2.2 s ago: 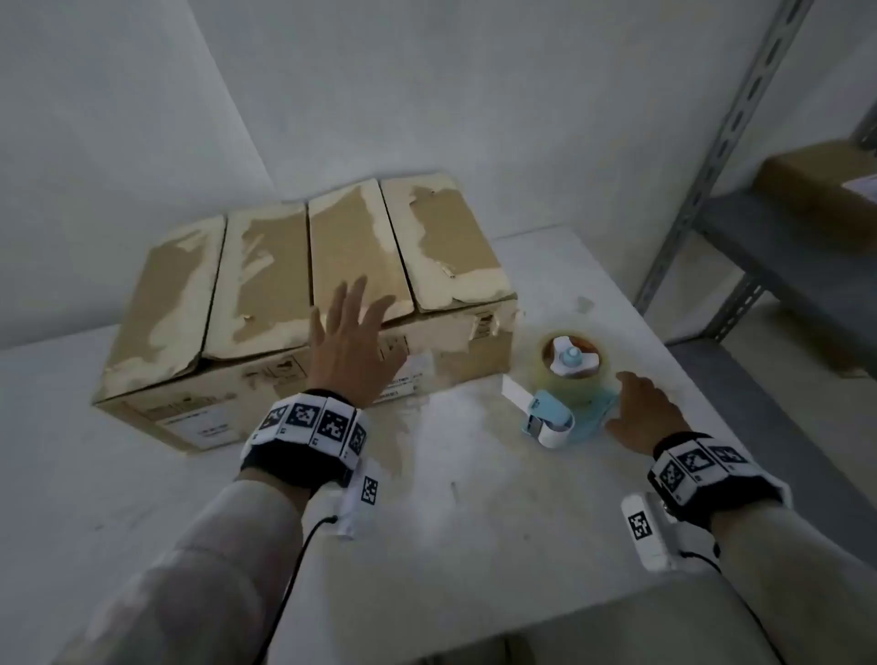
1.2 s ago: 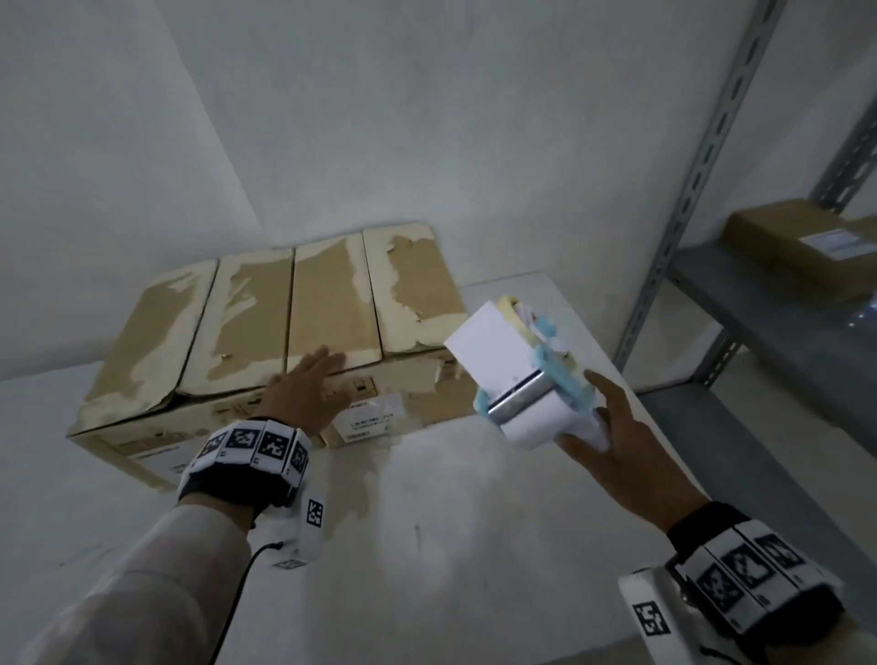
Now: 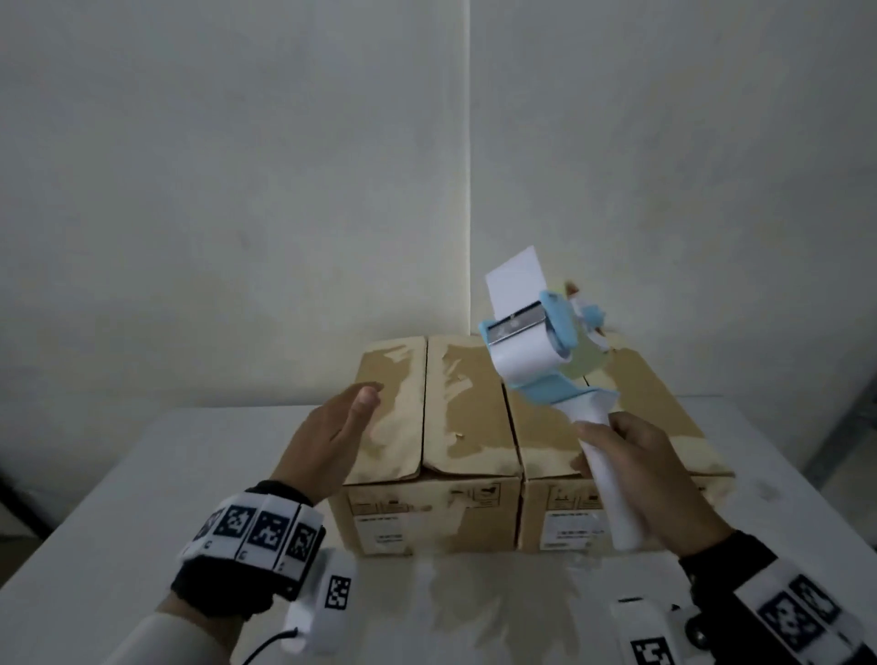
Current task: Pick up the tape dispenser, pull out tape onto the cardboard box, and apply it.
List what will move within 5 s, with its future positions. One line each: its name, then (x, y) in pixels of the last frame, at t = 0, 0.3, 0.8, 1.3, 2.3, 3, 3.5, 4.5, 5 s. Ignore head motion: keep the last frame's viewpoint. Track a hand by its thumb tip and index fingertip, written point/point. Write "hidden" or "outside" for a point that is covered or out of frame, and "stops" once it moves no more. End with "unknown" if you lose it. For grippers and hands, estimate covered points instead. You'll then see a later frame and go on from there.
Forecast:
blue and white tape dispenser: (559, 354) (579, 350) (531, 341) (518, 372) (506, 428) (506, 446) (477, 416) (419, 368) (378, 390)
worn cardboard box: (432, 439) (432, 439) (434, 446) (435, 456) (390, 544) (405, 563) (406, 555) (372, 547) (372, 547)
left hand: (360, 395)/(393, 386) (363, 380)/(348, 379) (376, 360)/(362, 341) (389, 370)/(373, 343) (291, 484)/(298, 440) (326, 485)/(319, 438) (329, 466)/(326, 432) (361, 398)/(363, 395) (323, 419)/(329, 414)
right hand: (575, 421)/(576, 445) (541, 404)/(547, 397) (510, 384)/(514, 381) (499, 418)/(506, 383) (480, 473)/(506, 463) (495, 503)/(497, 475) (471, 479)/(475, 439) (391, 414)/(397, 424) (370, 452)/(380, 436)

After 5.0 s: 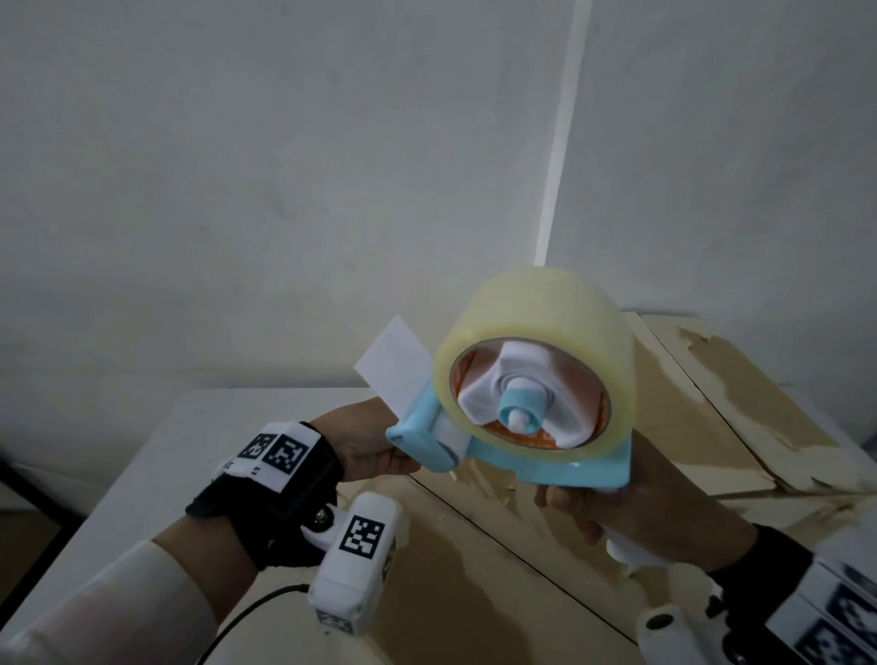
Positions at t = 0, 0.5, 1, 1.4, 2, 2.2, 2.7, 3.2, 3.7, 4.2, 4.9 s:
blue and white tape dispenser: (523, 411) (490, 408) (499, 417) (471, 436) (451, 453) (452, 454) (450, 453) (452, 453) (447, 453) (442, 454) (488, 473)
worn cardboard box: (500, 576) (500, 576) (500, 576) (500, 576) (500, 576) (500, 576) (500, 576) (500, 576) (500, 576) (484, 607) (509, 619)
left hand: (415, 429)/(432, 427) (411, 414)/(417, 410) (374, 408)/(370, 421) (373, 429)/(370, 438) (368, 444)/(367, 448) (375, 457)/(375, 459) (381, 482)/(388, 476) (383, 464)/(398, 477) (399, 482)/(399, 507) (399, 524)/(410, 456) (422, 563)/(413, 450)
right hand: (543, 504)/(544, 478) (516, 481)/(512, 453) (531, 489)/(524, 466) (489, 506)/(495, 483) (470, 512)/(474, 481) (471, 516)/(473, 486) (469, 514)/(469, 478) (468, 516)/(467, 492) (471, 513)/(477, 506) (462, 513)/(465, 495) (510, 544)/(507, 517)

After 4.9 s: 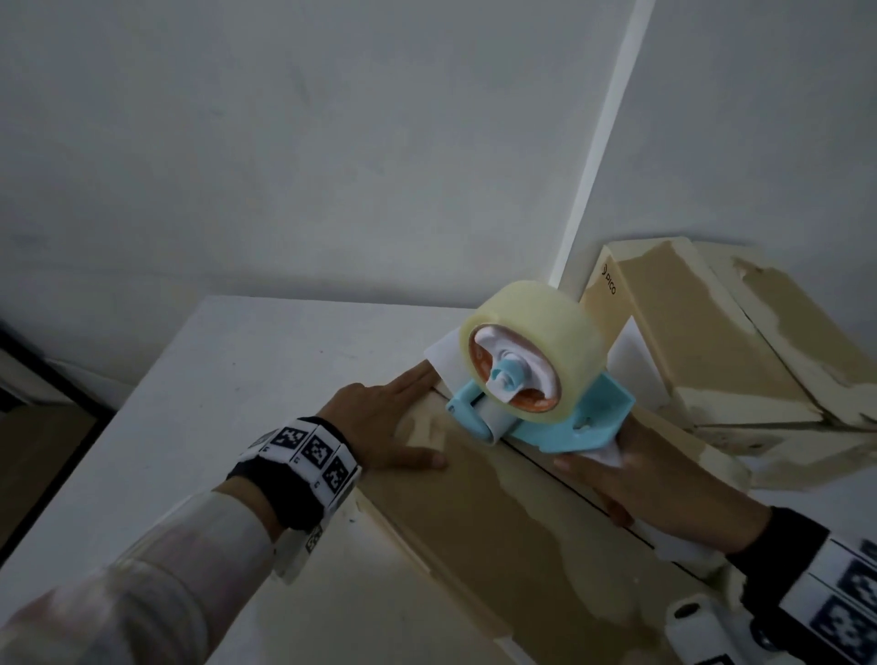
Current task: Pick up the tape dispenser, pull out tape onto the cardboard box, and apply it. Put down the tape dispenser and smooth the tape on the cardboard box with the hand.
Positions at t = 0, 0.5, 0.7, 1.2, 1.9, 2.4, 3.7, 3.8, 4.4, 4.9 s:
blue and white tape dispenser: (529, 384) (548, 402) (543, 403) (633, 464) (864, 612) (679, 503) (707, 591) (694, 584) (687, 575) (685, 651)
worn cardboard box: (534, 521) (562, 540) (560, 546) (564, 561) (592, 533) (488, 448) (513, 442) (502, 436) (487, 423) (518, 449)
left hand: (452, 465)/(445, 361) (478, 479)/(465, 380) (499, 490)/(475, 381) (508, 495)/(468, 375) (524, 494)/(467, 378) (580, 569)/(550, 435) (616, 534)/(577, 436) (613, 485)/(558, 411) (567, 489)/(556, 405) (601, 548)/(545, 426)
right hand: (551, 452)/(543, 429) (579, 474)/(573, 461) (578, 481)/(560, 445) (676, 549)/(701, 571) outside (708, 599)/(713, 602) (746, 659)/(741, 583) (743, 645)/(742, 573) (737, 651)/(737, 570) outside/(728, 602)

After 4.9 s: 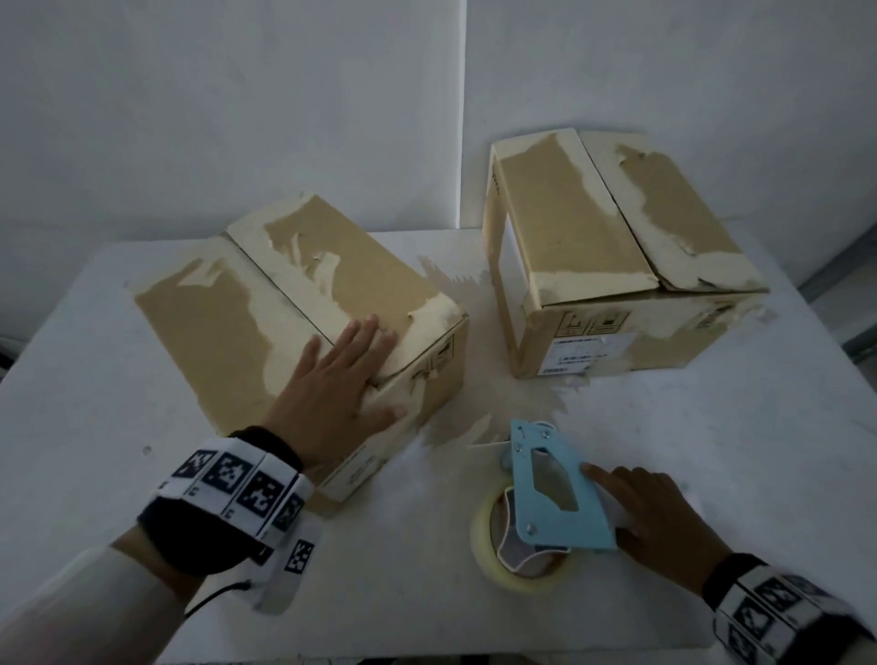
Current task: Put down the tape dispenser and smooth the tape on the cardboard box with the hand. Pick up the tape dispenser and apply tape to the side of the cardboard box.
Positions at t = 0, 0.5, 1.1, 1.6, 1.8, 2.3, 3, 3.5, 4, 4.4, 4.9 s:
blue and white tape dispenser: (544, 507) (551, 463) (551, 463) (551, 463) (551, 463) (551, 463) (551, 463) (543, 504) (561, 371) (484, 262) (461, 253)
worn cardboard box: (302, 322) (296, 316) (292, 312) (303, 305) (313, 306) (313, 282) (350, 286) (357, 286) (354, 292) (318, 276) (318, 276)
left hand: (415, 414)/(384, 317) (338, 429)/(296, 328) (243, 265)/(274, 229) (285, 244)/(318, 221) (305, 243)/(306, 200) (273, 304)/(244, 259) (303, 324)/(285, 293) (303, 324)/(276, 282) (316, 332)/(304, 302) (369, 298)/(392, 322) (337, 301)/(344, 311)
right hand: (613, 538)/(581, 463) (535, 378)/(532, 344) (341, 347)/(339, 327) (314, 385)/(305, 363) (314, 384)/(305, 363) (303, 347)/(320, 343) (536, 398)/(519, 346) (619, 520)/(597, 460) (582, 448)/(593, 460) (473, 342)/(488, 365) (449, 320)/(456, 334)

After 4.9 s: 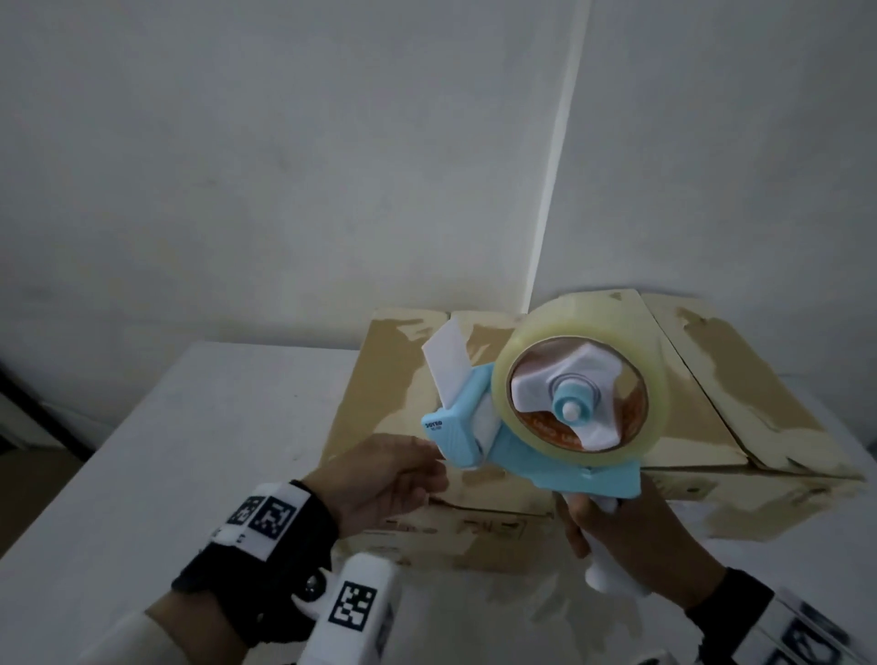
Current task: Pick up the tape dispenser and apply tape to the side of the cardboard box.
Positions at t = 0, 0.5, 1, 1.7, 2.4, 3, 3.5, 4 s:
blue and white tape dispenser: (562, 418) (494, 429) (460, 442) (411, 440) (397, 450) (409, 458) (411, 459) (402, 438)
worn cardboard box: (411, 418) (411, 418) (411, 418) (411, 418) (411, 418) (411, 418) (411, 418) (451, 413)
left hand: (438, 449)/(446, 461) (389, 457)/(398, 464) (344, 471)/(344, 475) (297, 468)/(296, 482) (297, 473)/(295, 487) (312, 496)/(306, 501) (314, 468)/(315, 491) (337, 448)/(329, 471)
right hand: (564, 496)/(574, 515) (518, 514)/(529, 521) (486, 503)/(496, 507) (463, 489)/(461, 484) (443, 510)/(436, 480) (457, 505)/(444, 505) (461, 504)/(451, 510) (438, 498)/(432, 472)

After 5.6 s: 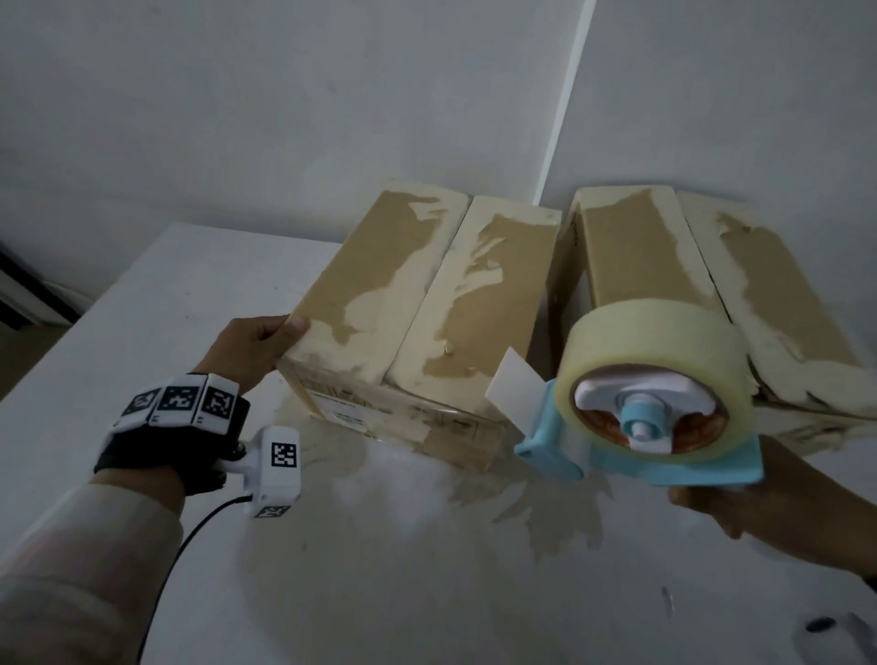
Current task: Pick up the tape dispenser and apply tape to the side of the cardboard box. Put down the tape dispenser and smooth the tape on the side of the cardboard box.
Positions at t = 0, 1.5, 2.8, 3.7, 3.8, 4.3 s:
blue and white tape dispenser: (641, 411) (587, 415) (528, 603) stops
worn cardboard box: (425, 308) (434, 299) (384, 305) (335, 309) (338, 308) (341, 303)
left hand: (304, 317)/(315, 317) (454, 390)/(453, 371) (367, 409)/(370, 364) (360, 401)/(366, 389) (360, 406)/(366, 388) (299, 383)/(317, 354)
right hand: (680, 511)/(656, 493) (601, 486)/(616, 507) (441, 432)/(452, 387) (386, 404)/(410, 394) (385, 412)/(412, 392) (444, 395)/(464, 377)

